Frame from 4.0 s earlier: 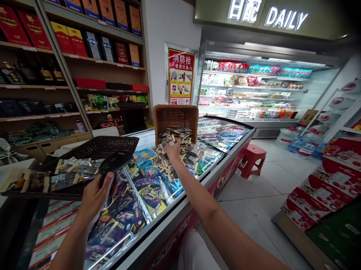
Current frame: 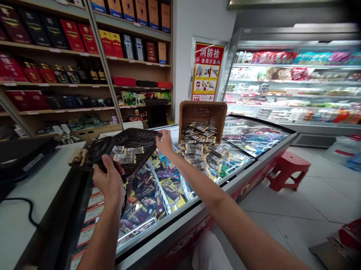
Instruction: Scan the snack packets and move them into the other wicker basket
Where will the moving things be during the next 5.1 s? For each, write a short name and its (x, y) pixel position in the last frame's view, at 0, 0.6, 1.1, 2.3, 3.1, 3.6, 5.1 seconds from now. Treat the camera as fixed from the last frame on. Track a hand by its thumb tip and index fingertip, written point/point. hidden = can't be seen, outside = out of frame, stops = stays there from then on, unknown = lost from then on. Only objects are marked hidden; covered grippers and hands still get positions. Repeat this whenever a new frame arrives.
black handheld barcode scanner: (102, 150) (96, 151) (134, 150) (160, 156) (143, 153) (90, 153) (138, 151)
clear snack packet with tan ends: (134, 151) (117, 152) (182, 146) (197, 141) (221, 152) hidden hidden
left hand: (105, 153)/(111, 163) (101, 154)/(107, 164) (136, 155)/(138, 165) (159, 163)/(156, 175) (137, 151)/(137, 163) (94, 153)/(100, 165) (144, 157)/(139, 166)
right hand: (158, 137)/(158, 133) (121, 156)/(122, 152) (180, 139)/(181, 143) (191, 139)/(194, 139) (216, 159)/(226, 155) (134, 150)/(135, 145) (171, 143)/(173, 142)

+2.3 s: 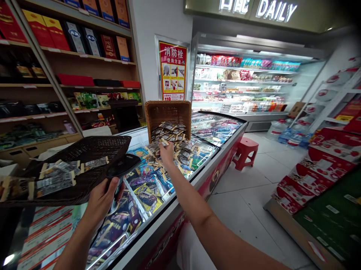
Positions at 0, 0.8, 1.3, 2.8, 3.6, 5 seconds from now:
black handheld barcode scanner: (122, 168) (97, 169) (9, 186) (90, 168) (113, 172) outside
clear snack packet with tan ends: (162, 144) (187, 151) hidden hidden hidden hidden
clear snack packet with tan ends: hidden hidden hidden (142, 147) (151, 147) hidden
left hand: (120, 176)/(120, 190) (86, 169)/(92, 182) (17, 185)/(34, 197) (97, 174)/(96, 185) (116, 181)/(108, 198) outside
right hand: (160, 143)/(163, 142) (187, 157)/(195, 152) (94, 165)/(94, 159) (137, 150)/(140, 148) (145, 142)/(151, 144) (81, 170)/(81, 169)

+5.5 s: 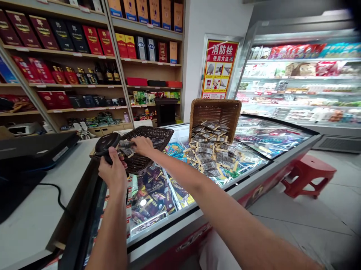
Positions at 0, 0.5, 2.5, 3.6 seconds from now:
black handheld barcode scanner: (108, 146) hidden hidden (117, 142)
clear snack packet with tan ends: (126, 144) (192, 137) (226, 147) hidden
right hand: (132, 148)/(132, 145) (193, 136)/(191, 139) (222, 144)/(222, 144) (159, 140)/(165, 138)

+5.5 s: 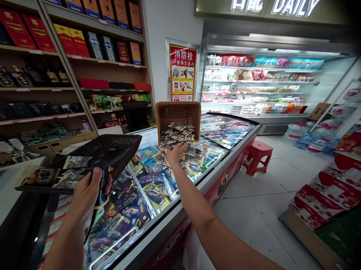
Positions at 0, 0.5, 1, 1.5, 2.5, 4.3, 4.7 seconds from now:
black handheld barcode scanner: (105, 164) outside (57, 176) (114, 165) (128, 166) outside (62, 165)
clear snack packet with tan ends: (78, 161) (68, 168) (72, 163) (147, 150) (157, 144) hidden hidden
clear snack packet with tan ends: hidden hidden hidden (46, 175) (46, 175) (50, 160) (129, 157)
left hand: (108, 167)/(106, 174) (5, 182)/(25, 192) unknown
right hand: (171, 145)/(183, 141) (89, 172)/(89, 166) (77, 178)/(88, 166) (149, 140)/(152, 145) (157, 139)/(157, 142) (57, 161)/(68, 153) (135, 139)/(137, 144)

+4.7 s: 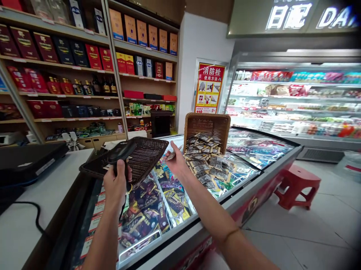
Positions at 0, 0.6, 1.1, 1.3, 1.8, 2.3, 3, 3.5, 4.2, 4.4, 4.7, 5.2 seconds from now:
black handheld barcode scanner: (120, 154) (159, 163) (155, 163) (152, 160) (126, 154) hidden hidden (144, 157) (163, 164) (158, 162) (155, 163) hidden
clear snack packet with tan ends: (168, 156) (185, 148) (186, 149) (197, 146) hidden hidden hidden hidden hidden hidden hidden hidden
clear snack packet with tan ends: (129, 155) (129, 155) (129, 155) (129, 155) (121, 159) (114, 162) (149, 150) (190, 150) (193, 149) (196, 146) hidden hidden
left hand: (125, 157)/(126, 167) (163, 169)/(157, 177) (157, 166)/(152, 175) (155, 164)/(150, 170) (135, 157)/(133, 166) unknown
right hand: (169, 142)/(170, 146) (194, 140)/(186, 137) (185, 142)/(184, 139) (195, 143)/(198, 140) (198, 148)/(201, 143) (115, 167)/(120, 157) (155, 145)/(156, 145) (189, 141)/(186, 144) (192, 141)/(188, 138) (192, 143)/(192, 138) (208, 149)/(212, 144) (167, 154)/(166, 150)

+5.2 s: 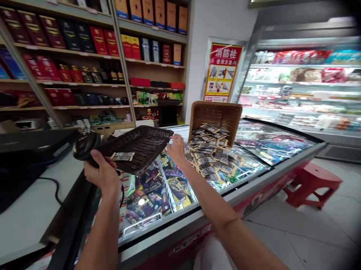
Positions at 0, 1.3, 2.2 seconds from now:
black handheld barcode scanner: hidden (144, 145) (169, 155)
clear snack packet with tan ends: (123, 156) (196, 139) hidden
right hand: (169, 143)/(169, 139) (192, 134)/(194, 138) unknown

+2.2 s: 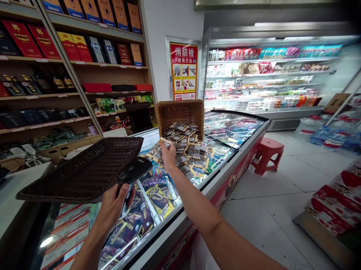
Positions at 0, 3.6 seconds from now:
black handheld barcode scanner: (133, 173) outside

